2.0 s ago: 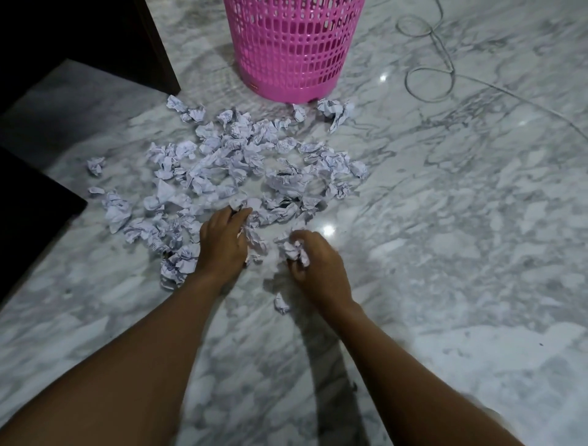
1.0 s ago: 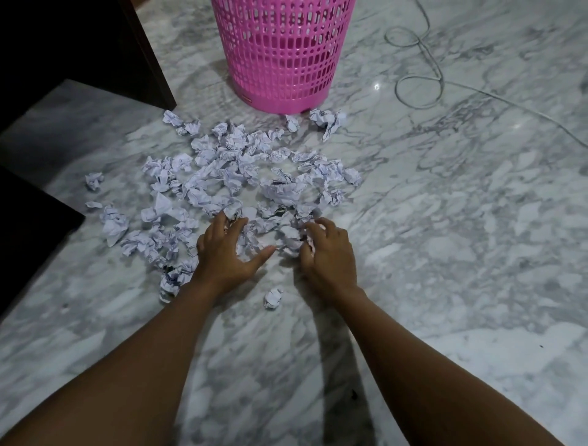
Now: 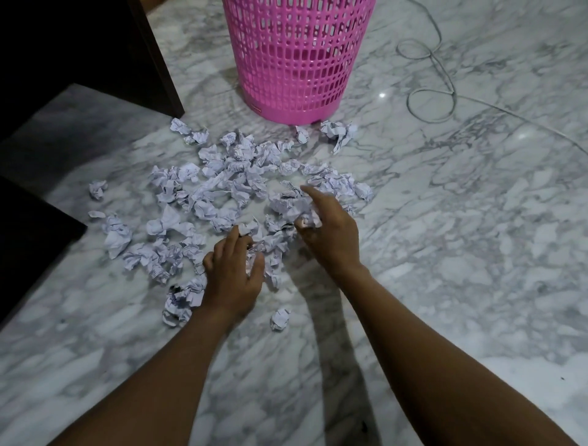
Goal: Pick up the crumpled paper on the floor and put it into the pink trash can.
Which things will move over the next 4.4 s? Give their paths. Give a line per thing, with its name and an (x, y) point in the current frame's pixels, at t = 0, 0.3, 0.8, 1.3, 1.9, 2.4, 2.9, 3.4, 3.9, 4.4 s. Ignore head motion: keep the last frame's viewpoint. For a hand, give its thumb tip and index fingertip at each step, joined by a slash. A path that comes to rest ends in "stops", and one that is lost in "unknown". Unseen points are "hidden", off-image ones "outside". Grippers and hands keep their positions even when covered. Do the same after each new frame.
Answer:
handful of crumpled white paper: (261, 253) (259, 255) (259, 252) (254, 239) (214, 283) (221, 282) (222, 275) (213, 156) outside outside
handful of crumpled white paper: (303, 214) (282, 224) (287, 228) (313, 203) (276, 253) (281, 237) (301, 249) (306, 165) outside outside
left hand: (261, 255)/(253, 240) (287, 267)/(248, 233) (275, 256)/(251, 230) (270, 240)/(255, 230) (228, 289)/(214, 274) (227, 288)/(218, 272) (230, 286)/(223, 268) (235, 148)/(224, 152) outside outside
right hand: (299, 224)/(303, 191) (270, 221)/(266, 204) (282, 240)/(280, 223) (303, 212)/(302, 196) (264, 277)/(267, 253) (274, 242)/(268, 230) (294, 265)/(293, 251) (292, 173)/(291, 171) outside outside

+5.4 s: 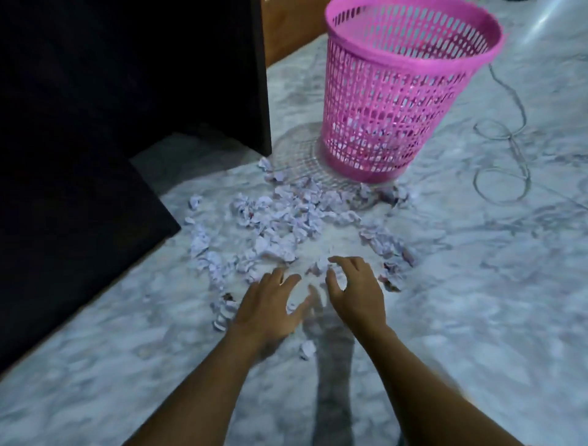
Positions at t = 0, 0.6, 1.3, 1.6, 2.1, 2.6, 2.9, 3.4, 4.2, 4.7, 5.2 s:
handful of crumpled white paper: (225, 311) (225, 311) (229, 307) (232, 291) (211, 263) (214, 262) (228, 248) (231, 242) (241, 238) (236, 227) (258, 82)
handful of crumpled white paper: (320, 268) (320, 268) (312, 277) (290, 243) (245, 256) (248, 250) (233, 193) (236, 211) (252, 211) (261, 213) (311, 45)
left hand: (311, 300)/(299, 273) (274, 300)/(275, 293) (254, 309)/(232, 306) (242, 289)/(233, 288) (209, 257)/(197, 245) (212, 251)/(200, 246) (212, 239)/(201, 231) (248, 239)/(219, 227) (248, 238)/(241, 236) (244, 231)/(235, 234) (274, 84)/(274, 88)
right hand: (331, 272)/(329, 262) (315, 328)/(309, 320) (317, 276)/(312, 271) (296, 241)/(288, 231) (228, 276)/(240, 250) (257, 264)/(248, 247) (238, 203)/(231, 185) (243, 226)/(233, 212) (257, 230)/(253, 215) (264, 224)/(259, 215) (299, 80)/(296, 61)

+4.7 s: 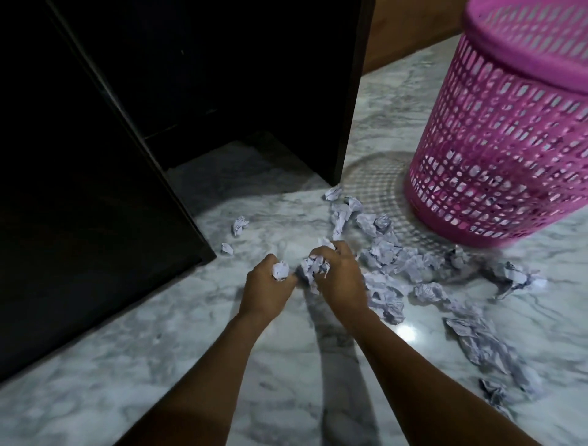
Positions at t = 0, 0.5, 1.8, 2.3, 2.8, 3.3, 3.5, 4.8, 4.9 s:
handful of crumpled white paper: (279, 270) (358, 93) hidden hidden hidden hidden hidden hidden hidden
handful of crumpled white paper: (315, 265) (447, 61) hidden hidden hidden hidden hidden hidden hidden
handful of crumpled white paper: (386, 285) (386, 285) (386, 285) (386, 285) (398, 287) (393, 288) (394, 290) (397, 290) (399, 288)
handful of crumpled white paper: (487, 349) (487, 349) (487, 349) (487, 349) (458, 321) (528, 262) (496, 271) (434, 270) (432, 272)
left hand: (288, 276)/(275, 280) (383, 96)/(383, 103) (452, 211)/(423, 180) (434, 341)/(431, 268) (413, 306)/(405, 288) (408, 298)/(401, 292) (404, 300)/(398, 296) (403, 299)/(404, 291) (408, 292)/(401, 290)
right hand: (315, 270)/(310, 258) (423, 95)/(434, 62) (557, 191)/(580, 155) (456, 343)/(518, 332) (446, 324)/(453, 326) (512, 268)/(519, 258) (487, 270)/(494, 262) (421, 278)/(431, 263) (423, 277)/(431, 265)

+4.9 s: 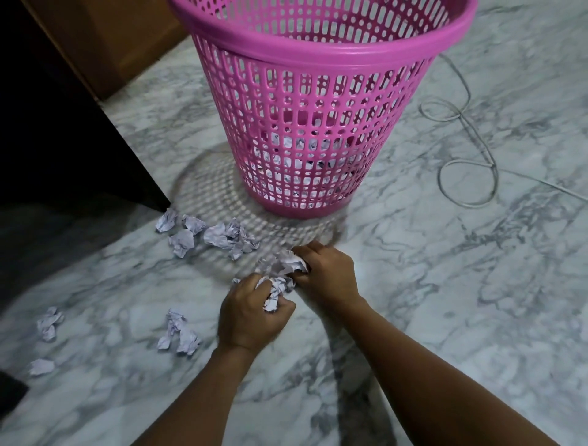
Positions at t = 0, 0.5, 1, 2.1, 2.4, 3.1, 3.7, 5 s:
handful of crumpled white paper: (274, 290) (246, 256) outside hidden hidden hidden hidden hidden
handful of crumpled white paper: (293, 262) (322, 245) outside hidden hidden hidden hidden hidden
handful of crumpled white paper: (179, 334) (179, 334) (179, 334) (179, 334) (178, 320) (52, 322) (66, 322) (149, 232)
handful of crumpled white paper: (231, 238) (231, 238) (231, 238) (231, 238) (231, 238) (212, 238) (167, 221) (146, 296)
left hand: (276, 298)/(272, 298) (265, 241)/(251, 265) outside (215, 349)/(178, 303) (191, 338)/(192, 327) (65, 310)/(46, 328) (62, 314)/(71, 324) (158, 235)/(148, 234)
right hand: (288, 271)/(292, 253) (311, 245)/(313, 245) outside (240, 273)/(249, 241) (267, 268)/(264, 264) (204, 247)/(219, 239) (177, 224)/(164, 207) (146, 300)/(148, 280)

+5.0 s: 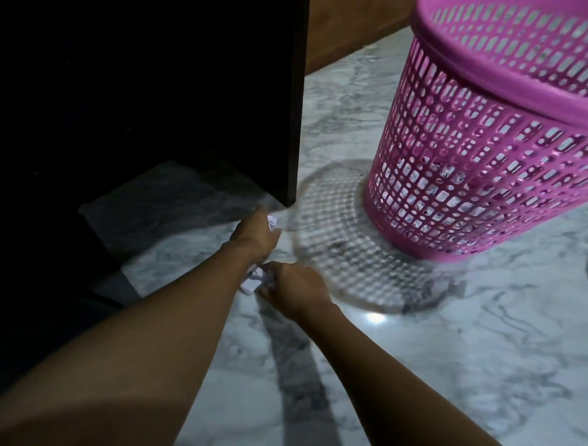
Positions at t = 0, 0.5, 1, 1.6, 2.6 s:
pink plastic trash can: (487, 129) (487, 129) (487, 129) (490, 149) (323, 250)
handful of crumpled white paper: (273, 222) (267, 209) outside hidden hidden
handful of crumpled white paper: (258, 279) (311, 231) outside hidden hidden
left hand: (279, 226)/(270, 223) (283, 225)/(271, 215) outside (522, 56)/(485, 27) (117, 184)/(134, 151)
right hand: (259, 282)/(262, 265) (312, 234)/(315, 233) outside outside (549, 124)/(516, 143)

